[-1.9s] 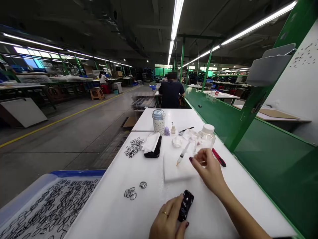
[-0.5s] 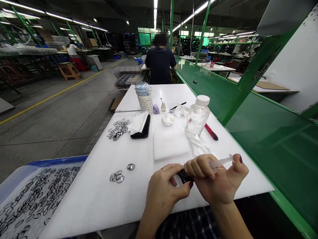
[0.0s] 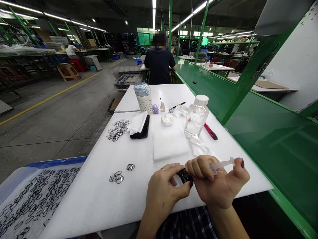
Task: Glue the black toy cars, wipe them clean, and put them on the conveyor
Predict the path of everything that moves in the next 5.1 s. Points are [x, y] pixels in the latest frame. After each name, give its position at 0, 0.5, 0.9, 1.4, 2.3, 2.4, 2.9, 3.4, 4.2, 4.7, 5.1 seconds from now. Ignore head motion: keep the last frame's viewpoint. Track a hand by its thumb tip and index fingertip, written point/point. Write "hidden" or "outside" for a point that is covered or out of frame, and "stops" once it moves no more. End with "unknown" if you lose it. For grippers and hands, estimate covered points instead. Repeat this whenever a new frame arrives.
glue syringe: [216, 166] [217, 171] [236, 138] [171, 133] stops
white wiping cloth: [199, 147] [199, 147] [199, 147] [199, 147] [198, 150] [198, 150] [207, 151] [210, 151] [217, 168] [200, 193] [182, 196]
small black-rimmed car window piece: hidden hidden hidden hidden hidden hidden hidden hidden [137, 184] [174, 190] [174, 193]
left hand: [188, 184]/[188, 166] [189, 184]/[188, 167] [187, 185]/[187, 167] [187, 194]/[187, 171] [134, 172]/[129, 192] [134, 172]/[129, 192] [145, 180]/[149, 180] [128, 183]/[129, 182] [140, 185]/[139, 181] [175, 189]/[176, 184] [178, 193]/[176, 187]
right hand: [239, 156]/[215, 181] [244, 165]/[213, 185] [264, 127]/[218, 154] [211, 130]/[207, 136] [193, 142]/[194, 145] [193, 144]/[193, 145] [213, 137]/[212, 141] [217, 134]/[215, 141] [204, 170]/[207, 171] [200, 199]/[196, 195] [188, 206]/[179, 199]

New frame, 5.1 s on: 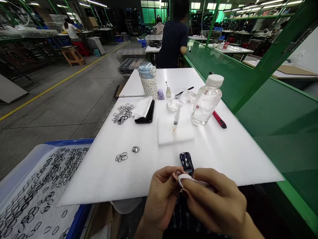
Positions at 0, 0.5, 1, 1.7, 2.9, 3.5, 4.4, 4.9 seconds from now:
white wiping cloth: [186, 179] [201, 160] [199, 166] [196, 167] [196, 172] [195, 172] [197, 169] [194, 168]
small black-rimmed car window piece: [178, 175] [187, 170] hidden hidden hidden hidden hidden hidden
left hand: [182, 176]/[180, 170] [187, 173]/[189, 168] [186, 170]/[187, 156] [186, 168]/[188, 157] [185, 168]/[189, 154] [185, 168]/[189, 154] [188, 173]/[193, 156] [190, 174]/[192, 155]
right hand: [192, 189]/[182, 181] [205, 164]/[199, 162] [198, 168]/[194, 168] [201, 173]/[195, 166] [201, 177]/[195, 170] [199, 177]/[194, 172] [202, 173]/[197, 166] [199, 173]/[194, 167]

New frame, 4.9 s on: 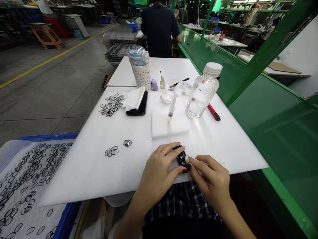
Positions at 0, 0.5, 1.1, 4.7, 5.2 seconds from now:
white wiping cloth: [188, 160] [198, 154] [185, 173] [222, 142] [222, 142]
red utility knife: [214, 112] [214, 112] [214, 112] [212, 102] [217, 101]
left hand: [184, 166]/[186, 148] [184, 167]/[183, 149] [173, 161]/[184, 151] unknown
right hand: [193, 165]/[188, 159] [203, 160]/[198, 154] [187, 179]/[181, 174] [210, 107]/[210, 103] [216, 103]/[216, 100]

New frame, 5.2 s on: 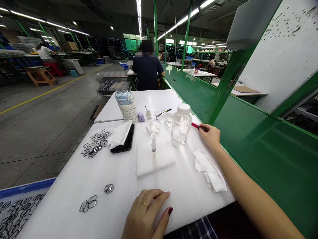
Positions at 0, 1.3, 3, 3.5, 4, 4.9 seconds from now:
black toy car: hidden [220, 122] [220, 122] [224, 126] [224, 131] [156, 229]
left hand: [167, 208]/[170, 194] [168, 208]/[171, 196] [135, 184]/[135, 175] unknown
right hand: [199, 128]/[199, 126] [198, 132]/[199, 129] [198, 132]/[199, 129] [224, 127]/[227, 126] [227, 136]/[228, 129] [142, 156]/[141, 161]

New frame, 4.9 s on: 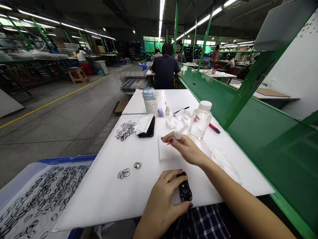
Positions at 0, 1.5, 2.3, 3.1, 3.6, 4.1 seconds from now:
black toy car: [184, 187] [185, 176] [186, 176] [186, 179] [185, 181] [184, 178]
glue syringe: [176, 137] [212, 163] [214, 165] [201, 121] [174, 132] [174, 132]
white wiping cloth: [225, 163] [225, 163] [225, 163] [225, 163] [225, 163] [205, 176]
left hand: [185, 203]/[188, 177] [188, 186]/[188, 174] [187, 186]/[188, 173] [188, 188]/[187, 172] [186, 195]/[187, 175] [198, 186]/[189, 163]
right hand: [168, 139]/[164, 145] [231, 151]/[211, 177] [231, 154]/[212, 178] [215, 114]/[194, 133] [230, 138]/[226, 139] [206, 160]/[205, 166]

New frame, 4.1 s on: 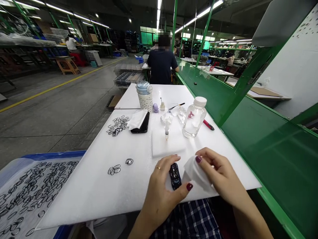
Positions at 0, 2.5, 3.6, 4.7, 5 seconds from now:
white wiping cloth: [196, 173] [152, 206] [161, 206] [210, 134] [213, 130]
clear bottle with white cap: [194, 118] [194, 118] [194, 118] [216, 113] [219, 112]
right hand: [198, 157]/[197, 163] [181, 214]/[167, 206] [193, 192]/[188, 203] unknown

